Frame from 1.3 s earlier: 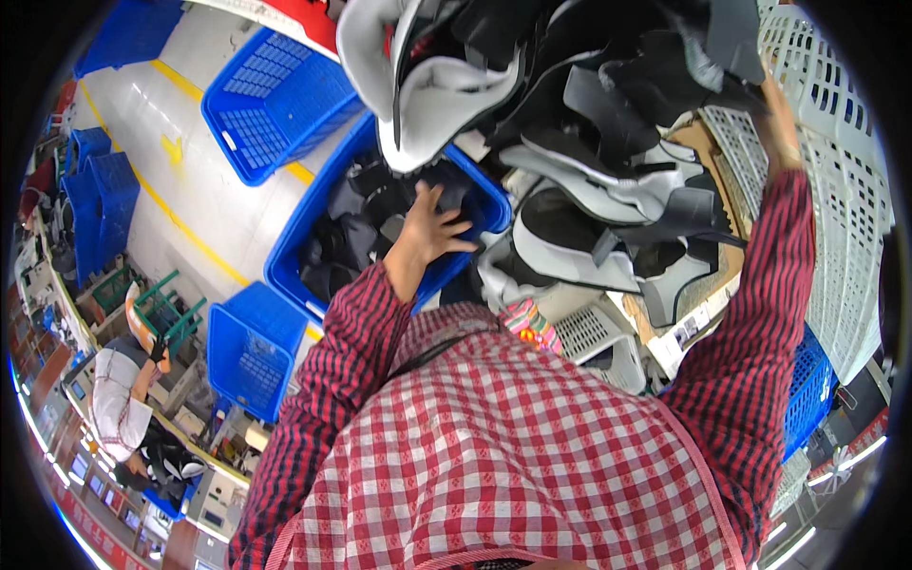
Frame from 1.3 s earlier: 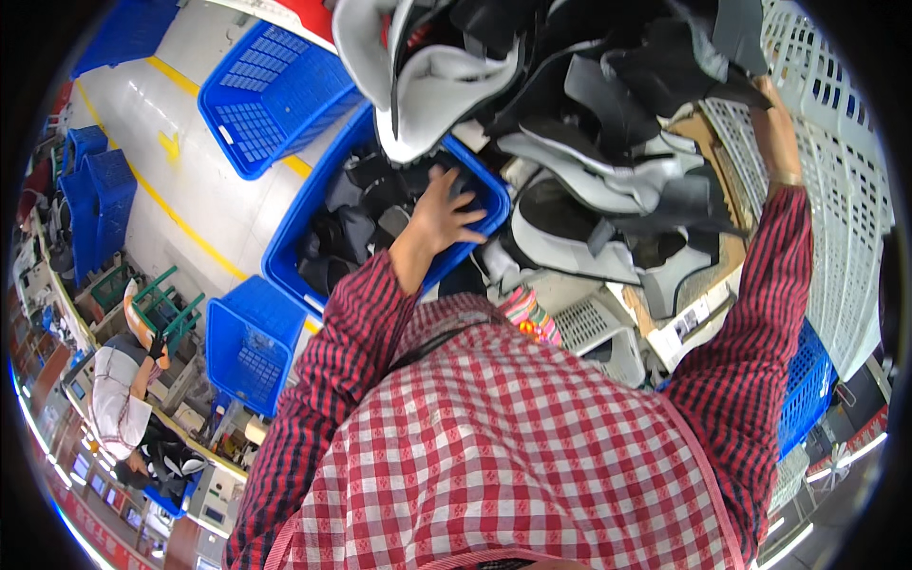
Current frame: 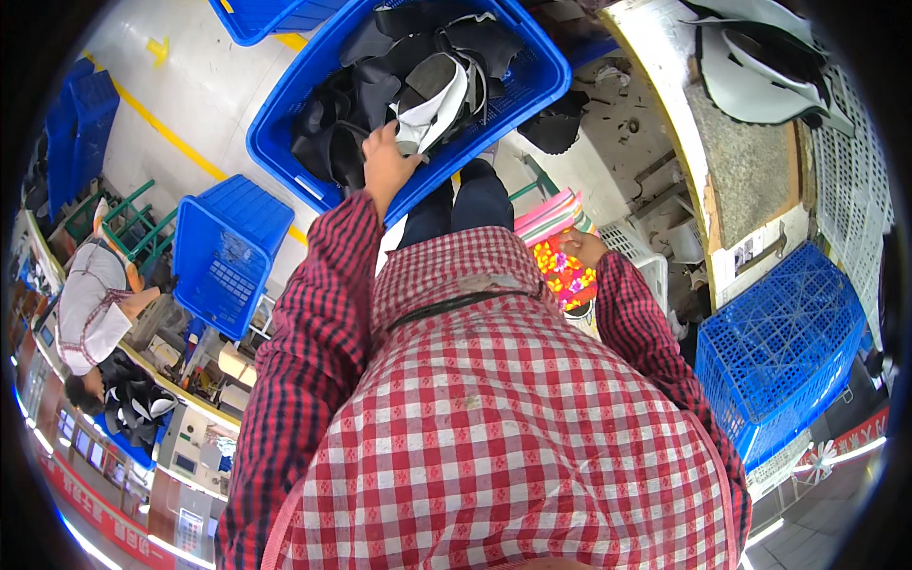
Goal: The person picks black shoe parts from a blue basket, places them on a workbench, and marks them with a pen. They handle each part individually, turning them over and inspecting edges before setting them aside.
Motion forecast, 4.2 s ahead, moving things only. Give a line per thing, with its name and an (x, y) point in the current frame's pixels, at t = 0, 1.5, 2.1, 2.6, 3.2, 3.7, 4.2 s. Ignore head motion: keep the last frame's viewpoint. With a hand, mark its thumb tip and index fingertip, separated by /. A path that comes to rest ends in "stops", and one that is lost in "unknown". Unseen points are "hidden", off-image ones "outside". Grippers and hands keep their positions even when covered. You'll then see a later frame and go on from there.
black shoe upper with white lining: (435, 100) (381, 276) (410, 182) hidden hidden hidden hidden
black shoe upper: (553, 123) (578, 137) (662, 247) hidden hidden hidden hidden
stool with floral cushion: (561, 259) (552, 284) (552, 284) (552, 284) (582, 258) (588, 273) (588, 273)
left hand: (417, 157)/(394, 121) (399, 307)/(389, 301) (417, 227)/(409, 205) unknown
right hand: (559, 241)/(559, 234) (568, 147)/(564, 153) (697, 257)/(697, 248) unknown

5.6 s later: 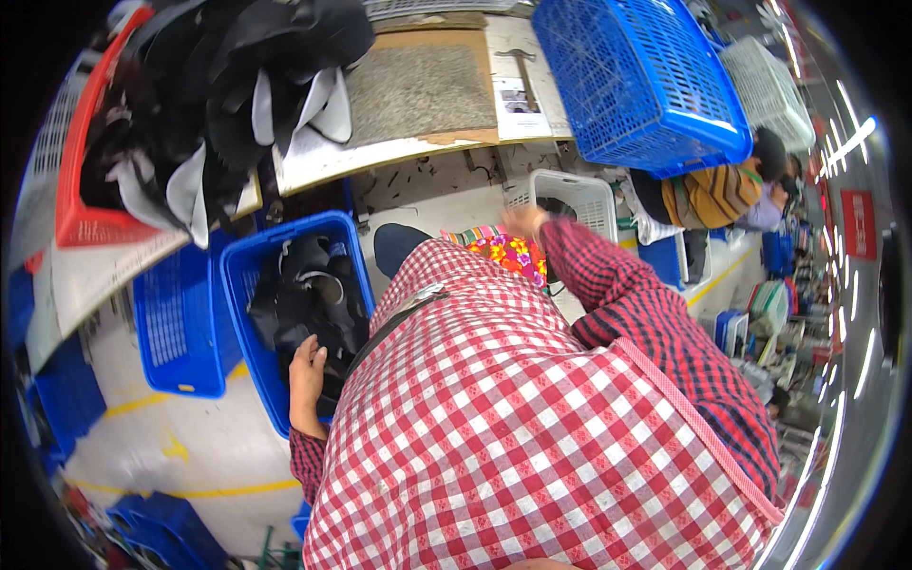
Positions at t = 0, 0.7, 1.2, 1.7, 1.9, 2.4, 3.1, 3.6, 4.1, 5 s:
black pen: hidden hidden (501, 271) (501, 271) (501, 271) (501, 271) (501, 271) (501, 271) (534, 130) hidden
speckled stone slab: (416, 91) (416, 91) (416, 91) (353, 283) (351, 285) (314, 272) (312, 163) (309, 182) (256, 237) (256, 237)
stool with floral cushion: (506, 254) (530, 264) (491, 373) hidden hidden hidden hidden hidden hidden hidden
left hand: (322, 350)/(314, 336) (414, 282)/(410, 246) (289, 236)/(280, 192) (226, 209)/(200, 212) (227, 208)/(204, 215) (249, 153)/(219, 120) (148, 216)/(131, 217) (177, 250)/(153, 257) (138, 458)/(103, 459) unknown
right hand: (496, 216)/(496, 214) (510, 214)/(508, 216) (501, 303)/(501, 297) (473, 312)/(472, 303) (469, 317)/(466, 309) (465, 320)/(460, 311) (460, 258)/(499, 215) (502, 234)/(507, 212) (507, 133)/(519, 156) unknown

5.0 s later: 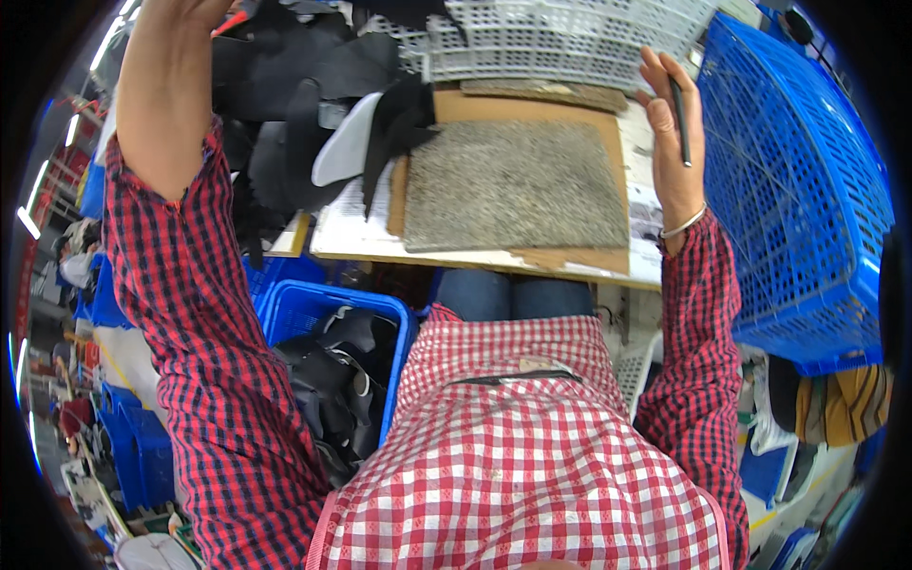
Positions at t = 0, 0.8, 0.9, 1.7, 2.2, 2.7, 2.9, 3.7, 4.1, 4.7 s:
black pen: (681, 123) (612, 196) (601, 193) (581, 177) (579, 175) (591, 163) (523, 131) (576, 155) (508, 141) (492, 130)
black shoe upper with white lining: (406, 14) (500, 130) (498, 128) (525, 157) (526, 156) (517, 150) (534, 104) (602, 107) stops
black shoe upper with white lining: hidden hidden hidden hidden hidden hidden (273, 76) (372, 86) (420, 134) (456, 156)
left hand: outside (505, 194)/(506, 159) (504, 187)/(503, 158) (550, 185)/(544, 172) (551, 184)/(545, 170) (493, 204)/(514, 173) (542, 162)/(558, 133) (418, 122)/(418, 115) (450, 160)/(457, 143) (435, 180)/(442, 167)
right hand: (644, 99)/(651, 62) (592, 194)/(588, 194) (578, 195)/(579, 198) (561, 198)/(574, 207) (558, 194)/(572, 205) (586, 197)/(593, 204) (553, 176)/(551, 186) (576, 179)/(562, 197) (504, 165)/(511, 169) (492, 165)/(506, 169)

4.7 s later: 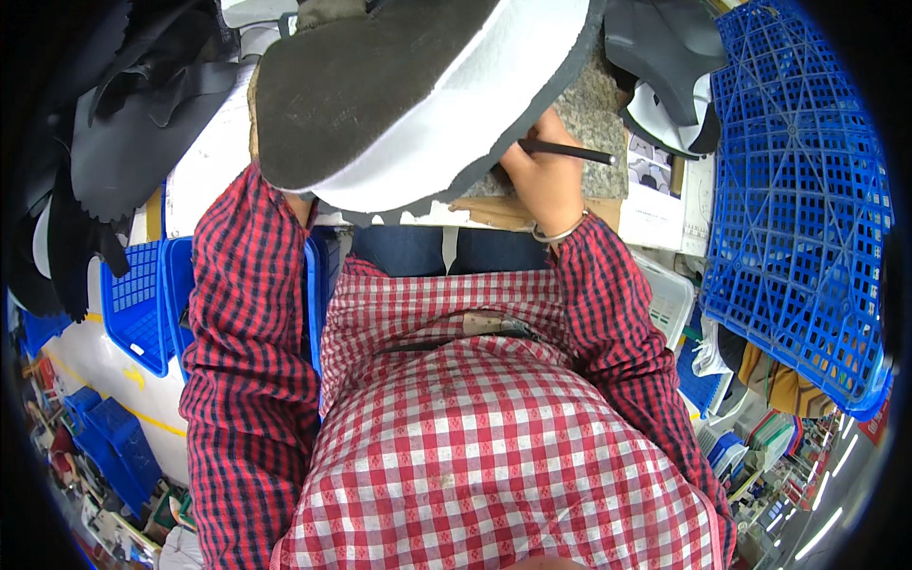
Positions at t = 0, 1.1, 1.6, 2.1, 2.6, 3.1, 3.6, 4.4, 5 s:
black pen: (559, 150) (592, 78) (604, 144) (591, 141) (590, 136) (626, 185) (592, 219) (507, 100) (441, 72)
black shoe upper with white lining: (428, 100) (451, 57) (482, 56) (489, 61) (488, 53) outside outside stops
black shoe upper with white lining: (150, 121) (150, 121) (150, 121) (150, 121) (150, 121) (150, 121) (143, 87) (277, 50) (281, 58)
left hand: (387, 127)/(394, 102) (373, 123)/(415, 73) (521, 81)/(495, 32) (522, 88)/(501, 29) (504, 91)/(499, 36) (529, 93)/(524, 43) (108, 136)/(111, 131) (356, 105)/(364, 52) (369, 123)/(372, 57)
right hand: (491, 126)/(513, 133) (539, 52)/(545, 34) (553, 117)/(545, 131) (538, 115)/(559, 134) (547, 114)/(562, 134) (590, 157)/(586, 162) (547, 193)/(549, 201) (425, 89)/(436, 95) (380, 75)/(407, 81)

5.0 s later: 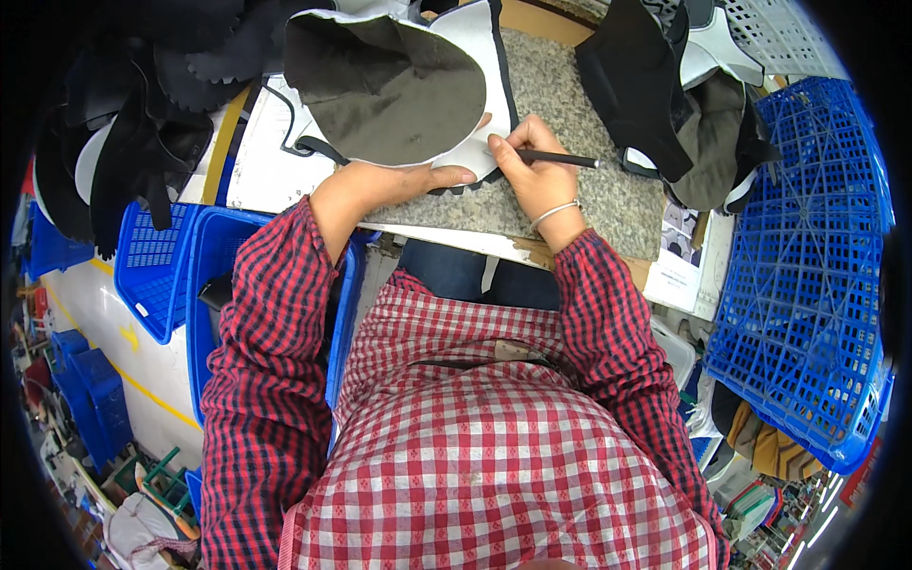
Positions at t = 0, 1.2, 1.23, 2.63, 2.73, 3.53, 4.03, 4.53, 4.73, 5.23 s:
black pen: (542, 155) (563, 226) (561, 228) (603, 149) (621, 171) (606, 209) (617, 214) (508, 202) (534, 199) (624, 180)
black shoe upper with white lining: (399, 93) (367, 71) (367, 71) (367, 71) (367, 71) (367, 71) (367, 71) (367, 71) (367, 71) (355, 104)
black shoe upper with white lining: hidden outside outside (496, 106) (508, 115) (505, 111) (509, 95) (507, 78) (528, 78) (520, 21)
right hand: (490, 143)/(510, 154) (530, 183)/(525, 193) (527, 182)/(523, 191) (571, 115)/(608, 109) (595, 131)/(620, 123) (566, 189)/(579, 197) (579, 192)/(586, 199) (461, 220)/(507, 137) (493, 194)/(549, 138) (596, 128)/(611, 107)

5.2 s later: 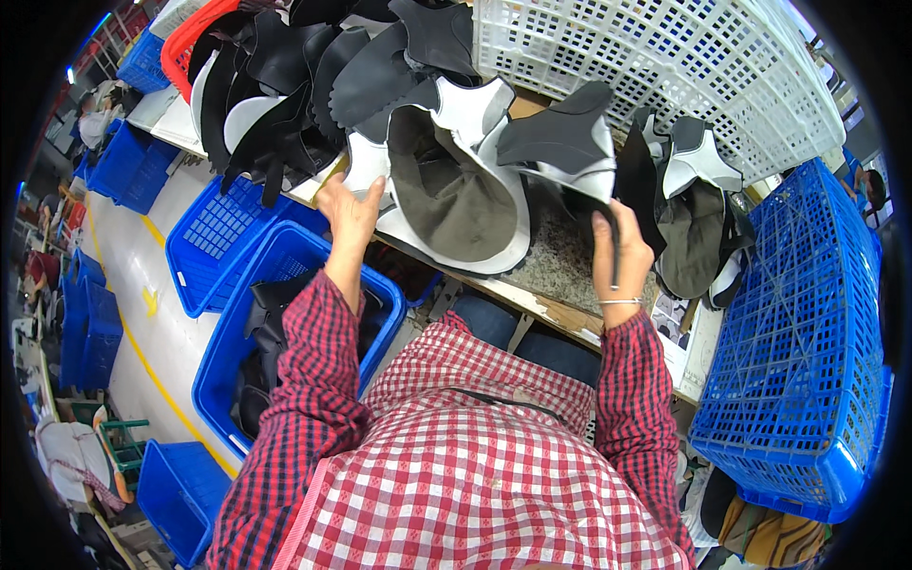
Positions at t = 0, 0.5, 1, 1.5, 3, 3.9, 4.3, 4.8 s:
black pen: (614, 249) (511, 264) (501, 285) (674, 214) hidden (606, 255) (602, 255) (627, 257)
black shoe upper with white lining: (445, 178) (408, 174) (448, 124) hidden hidden hidden hidden hidden
black shoe upper with white lining: (563, 142) (506, 148) (554, 191) (556, 156) (741, 260) (709, 314) stops
black shoe upper with white lining: (392, 68) (392, 68) (392, 68) (392, 68) (530, 161) (531, 194) (523, 202) (536, 192)
left hand: (380, 185)/(337, 174) (421, 237)/(420, 251) (444, 214)/(449, 231) (383, 156)/(378, 162) (531, 271)/(554, 239) (540, 257)/(575, 223) (542, 259)/(575, 225) (506, 312)/(543, 300)
right hand: (598, 214)/(608, 200) (506, 224)/(499, 212) (492, 264)/(508, 234) (606, 182)/(604, 171) (730, 321)/(726, 310) (567, 239)/(579, 250) (565, 241)/(576, 252) (595, 242)/(606, 256)

